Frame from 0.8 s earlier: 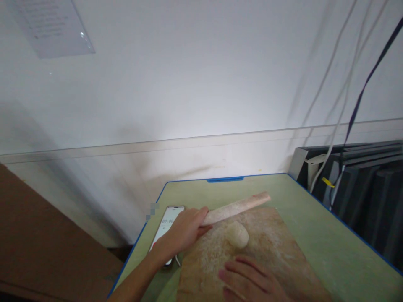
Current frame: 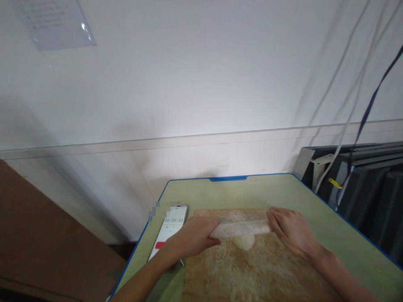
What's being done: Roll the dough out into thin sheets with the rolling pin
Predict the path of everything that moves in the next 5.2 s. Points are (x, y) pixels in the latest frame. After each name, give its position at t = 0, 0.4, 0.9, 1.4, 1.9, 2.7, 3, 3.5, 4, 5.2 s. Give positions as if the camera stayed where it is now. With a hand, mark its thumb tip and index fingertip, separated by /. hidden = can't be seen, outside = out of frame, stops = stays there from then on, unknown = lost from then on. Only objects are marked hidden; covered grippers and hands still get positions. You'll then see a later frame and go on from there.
wooden rolling pin: (241, 228) (241, 230) (242, 230) (241, 230) (242, 230) (241, 228) (241, 229) (242, 233) (244, 245) (241, 235)
left hand: (219, 242)/(216, 236) (220, 244)/(217, 237) (223, 249)/(219, 238) (223, 246)/(220, 238) (223, 244)/(220, 236) (226, 241)/(217, 243) (228, 245)/(220, 240) (227, 245)/(219, 239) (231, 266)/(220, 248) (228, 242)/(220, 237)
right hand: (266, 213)/(271, 228) (265, 214)/(272, 232) (264, 213)/(269, 227) (266, 213)/(273, 230) (267, 215)/(272, 231) (263, 211)/(268, 225) (265, 212)/(267, 225) (268, 219)/(270, 234) (273, 237)/(272, 246) (266, 219)/(269, 234)

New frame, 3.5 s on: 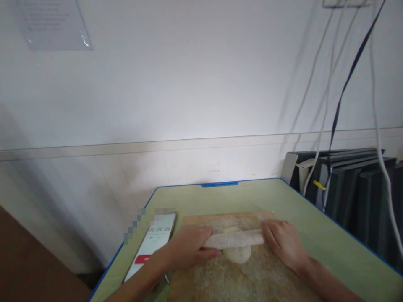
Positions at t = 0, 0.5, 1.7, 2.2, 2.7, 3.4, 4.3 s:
wooden rolling pin: (234, 239) (237, 252) (234, 242) (233, 235) (234, 232) (231, 227) (227, 219)
piece of dough: (237, 249) (238, 246) (236, 247) (237, 247) (236, 245) (236, 241) (233, 226)
left hand: (219, 254)/(210, 249) (223, 278)/(212, 259) (220, 250)/(211, 246) (223, 244)/(215, 220) (223, 238)/(215, 219) (220, 225)/(212, 214) (212, 205)/(209, 209)
right hand: (261, 222)/(264, 240) (267, 240)/(267, 252) (259, 223)/(264, 240) (253, 217)/(246, 212) (251, 219)/(249, 225) (245, 217)/(245, 214) unknown

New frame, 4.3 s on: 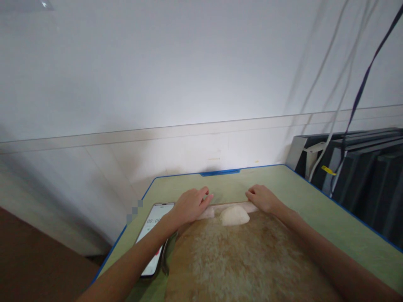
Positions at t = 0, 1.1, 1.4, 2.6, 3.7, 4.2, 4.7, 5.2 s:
wooden rolling pin: (227, 209) (230, 218) (232, 220) (236, 236) (240, 257) (243, 268) (244, 282) (246, 291)
piece of dough: (234, 216) (239, 228) (240, 231) (241, 245) (243, 256) (244, 257) (247, 265) (250, 275)
left hand: (211, 195)/(208, 199) (217, 213)/(213, 209) (219, 219)/(213, 214) (222, 245)/(215, 235) (226, 292)/(217, 243) outside/(214, 252) (210, 285)/(214, 261) outside/(215, 272)

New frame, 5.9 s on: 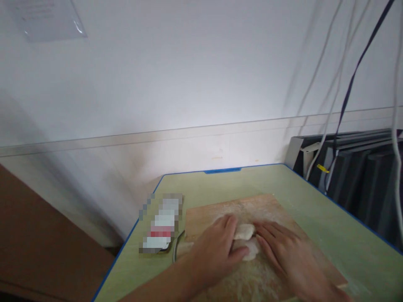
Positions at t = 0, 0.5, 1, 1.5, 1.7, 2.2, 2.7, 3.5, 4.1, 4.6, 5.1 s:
wooden rolling pin: (236, 249) (235, 236) (235, 236) (237, 245) (243, 246) (234, 251) (236, 227) (231, 216) (228, 213) (224, 210) (224, 209)
piece of dough: (245, 237) (241, 228) (239, 228) (243, 234) (245, 238) (241, 240) (238, 242) (237, 229) stops
left hand: (244, 251)/(240, 225) (241, 216)/(234, 204) (234, 213)/(230, 194) (244, 227)/(249, 212) (258, 262)/(261, 229) (253, 261)/(255, 224) (222, 240)/(222, 218) (223, 213)/(220, 198) (217, 198)/(216, 194) (177, 200)/(173, 191) unknown
right hand: (259, 238)/(255, 241) (255, 246)/(258, 245) (255, 250)/(257, 243) (256, 252)/(253, 241) (259, 256)/(255, 242) (261, 263)/(257, 246) (249, 234)/(250, 221) (240, 209)/(234, 199) (239, 204)/(235, 196) (242, 216)/(235, 206) (243, 217)/(234, 206)

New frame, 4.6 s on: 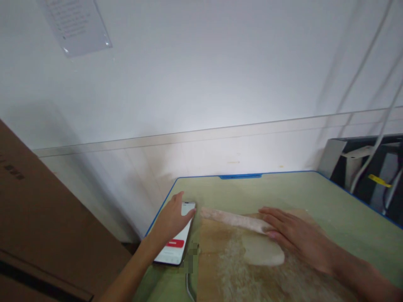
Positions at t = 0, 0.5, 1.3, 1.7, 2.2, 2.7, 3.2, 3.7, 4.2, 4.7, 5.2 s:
wooden rolling pin: (244, 222) (244, 221) (251, 229) (250, 234) (253, 251) (252, 250) (245, 226) (247, 229) (250, 240) (253, 250) (253, 256)
piece of dough: (263, 250) (263, 250) (263, 250) (259, 250) (264, 266) (266, 266) (266, 266) (252, 231) (252, 229) (254, 232) (255, 235)
wooden cutting board: (269, 260) (269, 260) (269, 260) (269, 260) (269, 260) (264, 267) (260, 250) (260, 246) stops
right hand: (267, 234)/(258, 219) (269, 234)/(257, 218) (272, 240)/(275, 237) (271, 233)/(261, 217) (284, 267)/(271, 236) (281, 264)/(269, 236) (272, 240)/(262, 220) (271, 239)/(266, 222) (279, 255)/(269, 225) (279, 267)/(273, 239) (284, 275)/(276, 248)

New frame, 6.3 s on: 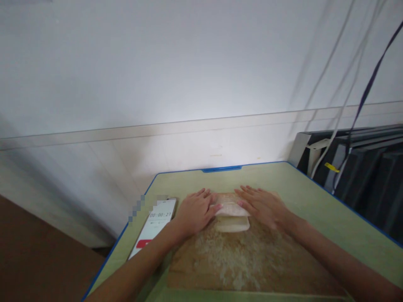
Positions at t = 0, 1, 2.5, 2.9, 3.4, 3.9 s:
wooden rolling pin: (229, 209) (228, 201) (234, 180) (233, 181) (228, 201) (230, 206)
piece of dough: (232, 220) (232, 212) (242, 216) (230, 214) (232, 220) (232, 218)
left hand: (221, 205)/(217, 198) (219, 192)/(209, 197) (238, 217)/(227, 225) (226, 203)/(219, 211) (209, 186)/(207, 191) (213, 199)/(213, 203)
right hand: (238, 202)/(235, 192) (237, 191)/(242, 193) (245, 188)/(247, 186) (244, 187)/(246, 186) (239, 206)/(240, 200) (251, 188)/(244, 186)

